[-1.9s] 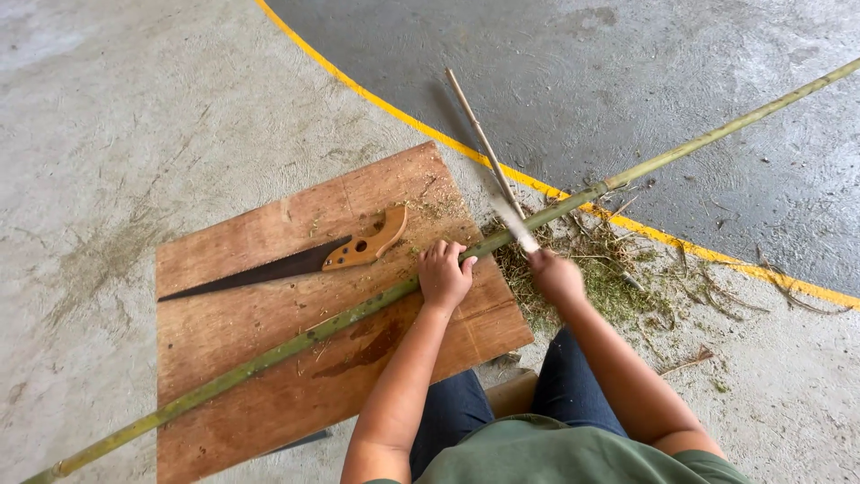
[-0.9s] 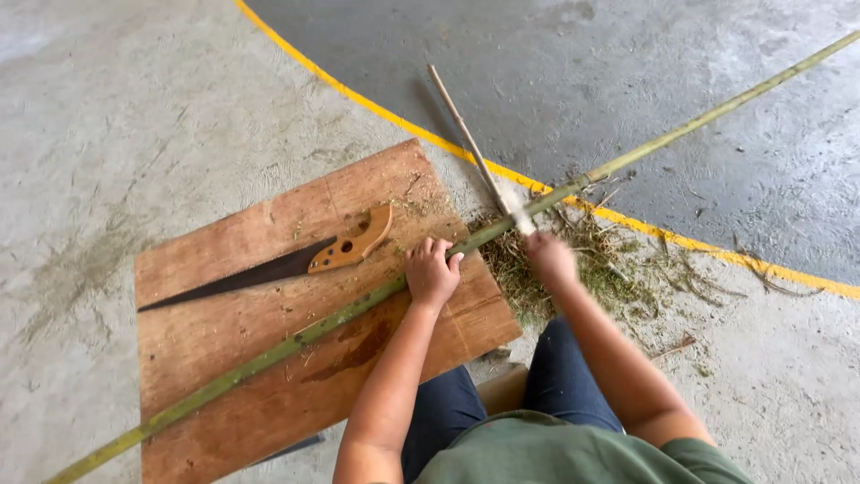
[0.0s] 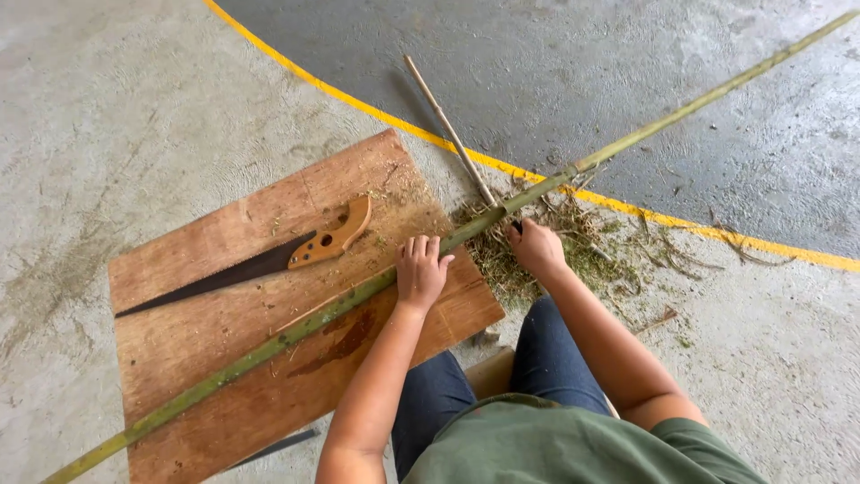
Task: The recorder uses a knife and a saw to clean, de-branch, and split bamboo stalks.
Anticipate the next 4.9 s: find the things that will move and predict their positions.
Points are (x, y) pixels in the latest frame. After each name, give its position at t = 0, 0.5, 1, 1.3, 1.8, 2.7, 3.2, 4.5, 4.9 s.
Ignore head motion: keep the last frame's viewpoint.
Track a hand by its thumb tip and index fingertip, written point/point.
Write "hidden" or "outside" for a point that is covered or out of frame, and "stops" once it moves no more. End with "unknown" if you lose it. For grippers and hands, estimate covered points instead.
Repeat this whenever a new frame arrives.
knife with black handle: (508, 216) (516, 202) (506, 184) (505, 193) (479, 222) (497, 225) (589, 179) (548, 160) (562, 146)
long green bamboo stalk: (447, 243) (451, 239) (440, 228) (445, 240) (447, 248) (453, 244) (454, 246) (446, 233) (417, 247)
left hand: (451, 253)/(437, 239) (448, 239)/(439, 250) (447, 234)/(433, 242) (457, 245)/(443, 242) (461, 248)/(449, 242) (457, 250)/(446, 244) (456, 248)/(445, 242) (455, 251)/(441, 224) (381, 291)/(353, 267)
right hand: (510, 226)/(523, 232) (526, 215)/(516, 232) (516, 205)/(511, 220) (514, 215)/(523, 226) (497, 240)/(514, 248) (530, 238)/(539, 242) (581, 205)/(590, 216) (510, 192)/(508, 198) (512, 174)/(515, 186)

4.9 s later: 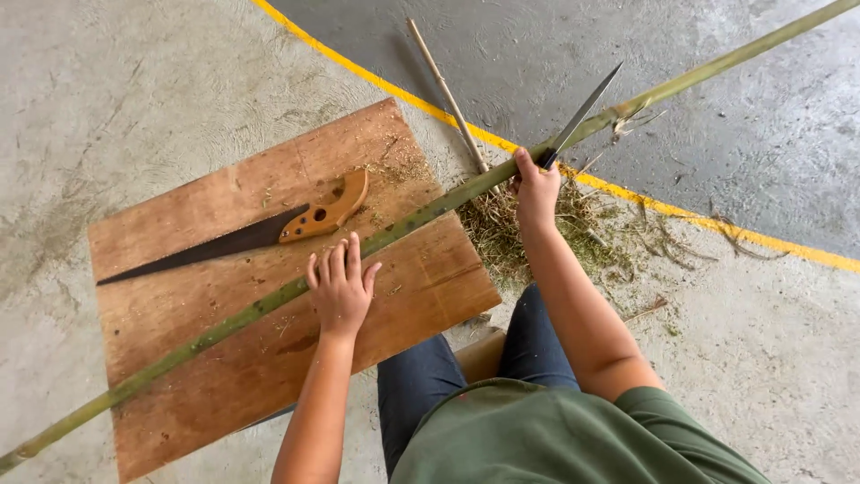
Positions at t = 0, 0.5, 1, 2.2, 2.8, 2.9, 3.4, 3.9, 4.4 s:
knife with black handle: (574, 124) (616, 118) (605, 142) (535, 177) (550, 203) (540, 201) (538, 193) (501, 205) (555, 175)
long green bamboo stalk: (417, 219) (393, 216) (351, 198) (435, 239) (436, 237) (443, 230) (441, 224) stops
left hand: (378, 262)/(350, 235) (352, 243)/(334, 241) (355, 220)/(331, 230) (467, 237)/(454, 213) (474, 217)/(469, 211) (479, 223)/(473, 212) (473, 217)/(465, 203) stops
right hand: (520, 150)/(522, 163) (559, 146)/(559, 136) (553, 163)/(558, 154) (540, 186)/(546, 179) (548, 221)/(557, 224) (542, 230)/(549, 233) (551, 215)/(555, 232) (523, 225)/(532, 238) (548, 209)/(555, 222)

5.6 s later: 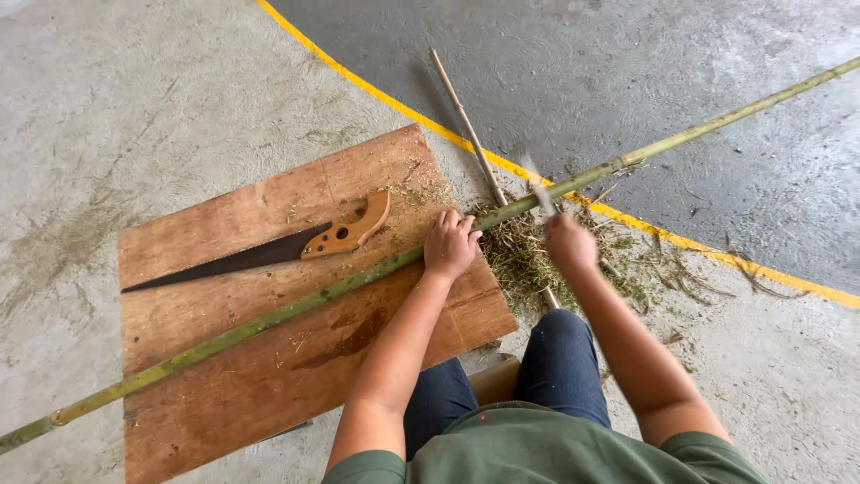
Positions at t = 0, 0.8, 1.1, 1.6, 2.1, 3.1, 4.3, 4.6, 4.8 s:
knife with black handle: (543, 195) (528, 200) (570, 175) (514, 205) (620, 261) (548, 325) hidden hidden hidden
long green bamboo stalk: (450, 238) (447, 238) (445, 240) (444, 243) (402, 238) (417, 219) (375, 61) (329, 65) (309, 76)
pale dry bamboo stalk: (500, 198) (500, 198) (500, 198) (500, 198) (500, 198) (524, 295) (564, 201) (576, 174) (620, 158)
left hand: (479, 232)/(471, 218) (476, 231)/(466, 216) (474, 232)/(466, 218) (474, 234)/(464, 219) (433, 223)/(422, 210) (412, 233)/(404, 215) (399, 60)/(390, 50) (336, 71)/(315, 50) (341, 77)/(302, 43)
right hand: (553, 216)/(563, 231) (545, 214)/(557, 228) (568, 202)/(579, 216) (544, 218)/(552, 227) (608, 276)/(611, 282) (539, 345)/(550, 339) unknown

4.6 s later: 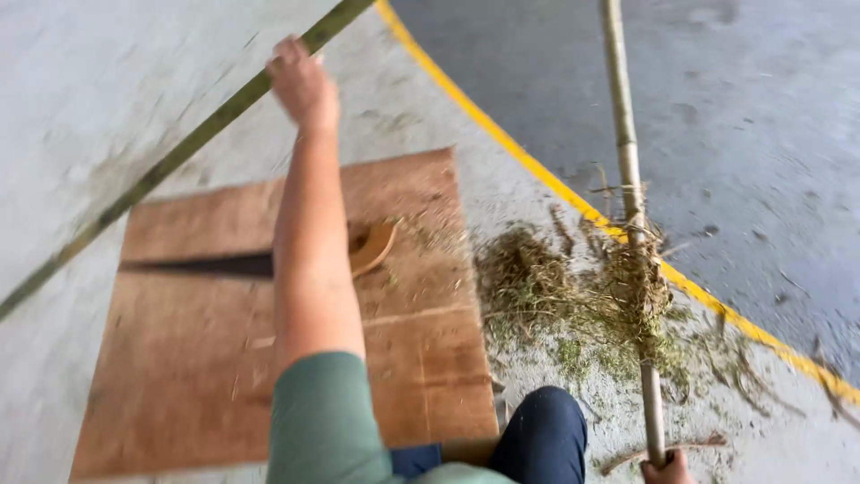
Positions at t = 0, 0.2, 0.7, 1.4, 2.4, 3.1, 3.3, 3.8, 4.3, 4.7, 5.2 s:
knife with black handle: hidden hidden outside outside (741, 450) (759, 459) (728, 436) (595, 388) (385, 347) (439, 235) (506, 201)
long green bamboo stalk: (293, 58) (261, 74) (483, 142) stops
pale dry bamboo stalk: (632, 195) (720, 203) outside outside hidden hidden hidden outside (351, 390) (414, 263) (424, 268)
left hand: (317, 59)/(290, 33) (319, 68)/(270, 26) (404, 117)/(379, 79) (535, 228)/(533, 202) (550, 229)/(565, 193) (632, 187)/(637, 180) (611, 154)/(646, 90) (286, 269)/(275, 265) (194, 352)/(188, 323) (272, 347)/(260, 335) (233, 343)/(229, 327)
right hand: (641, 460)/(661, 455) (695, 447)/(726, 445) outside outside outside/(704, 480) outside outside/(708, 461) (602, 444)/(591, 398) (421, 341)/(419, 327) (458, 250)/(462, 239) (522, 221)/(529, 212)

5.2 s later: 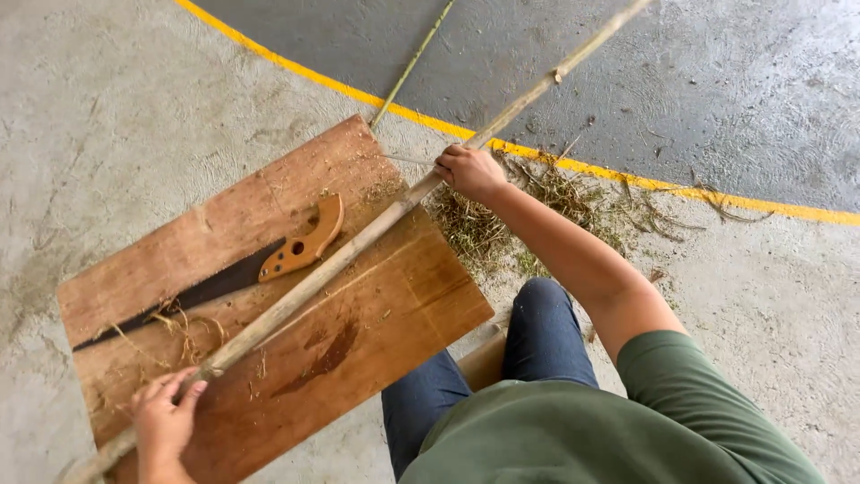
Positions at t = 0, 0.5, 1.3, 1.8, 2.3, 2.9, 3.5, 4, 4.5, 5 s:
knife with black handle: (417, 161) (423, 215) (488, 162) (508, 165) (554, 164) (552, 164) (459, 212) (573, 141) (472, 196) (513, 179)
pale dry bamboo stalk: (370, 234) (376, 257) (391, 236) (396, 240) (397, 239) (396, 240) (397, 238) (400, 243) stops
left hand: (204, 383)/(193, 372) (405, 265)/(390, 238) (231, 341)/(223, 314) (426, 232)/(415, 215) (426, 231)/(417, 211) (428, 233)/(416, 214) (426, 227)/(415, 215) (430, 230)/(418, 218) (429, 229)/(416, 219) (427, 237)/(416, 225)
right hand: (435, 172)/(437, 166) (441, 220)/(435, 209) (494, 170)/(491, 158) (504, 181)/(502, 167) (558, 200)/(570, 178) (548, 192)/(551, 204) (479, 233)/(494, 243) (555, 198)/(560, 196) (501, 223)/(511, 225) (532, 203)/(533, 210)

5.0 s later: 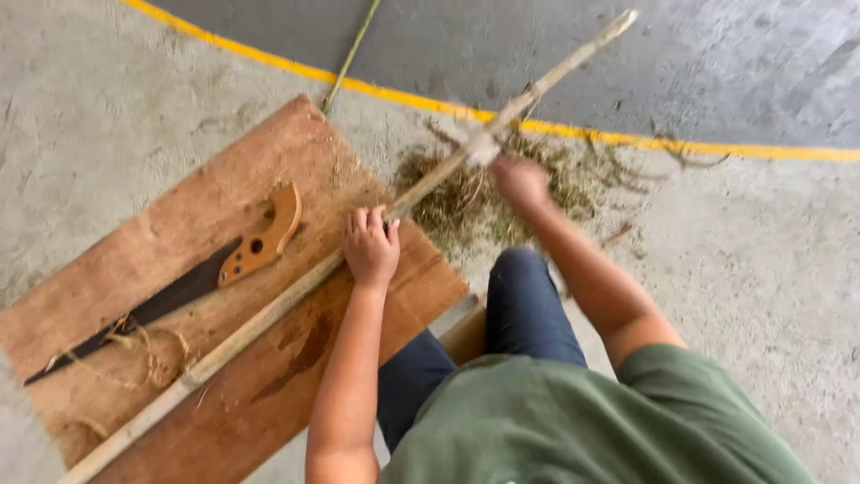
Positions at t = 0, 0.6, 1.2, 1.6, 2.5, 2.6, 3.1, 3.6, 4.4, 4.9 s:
knife with black handle: (480, 145) (412, 193) (516, 98) (504, 115) (532, 108) (532, 105) (491, 148) (550, 99) (503, 144) (550, 95)
pale dry bamboo stalk: (367, 235) (365, 240) (364, 241) (359, 248) (357, 259) (360, 255) (355, 273) (349, 276) (348, 286) (352, 287)
left hand: (396, 221)/(382, 210) (394, 222)/(377, 211) (392, 226)/(376, 216) (388, 232)/(373, 221) (383, 250)/(366, 236) (434, 198)/(413, 183) (475, 178)/(454, 183) (467, 178)/(449, 183) (469, 188)/(449, 190) (471, 188)/(450, 191)
right hand: (503, 168)/(505, 175) (483, 144)/(495, 161) (517, 144)/(523, 148) (520, 141)/(527, 153) (541, 126)/(554, 149) (542, 124)/(554, 148) (514, 160)/(525, 179) (559, 125)/(560, 148) (536, 158)/(543, 170) (576, 112)/(573, 140)

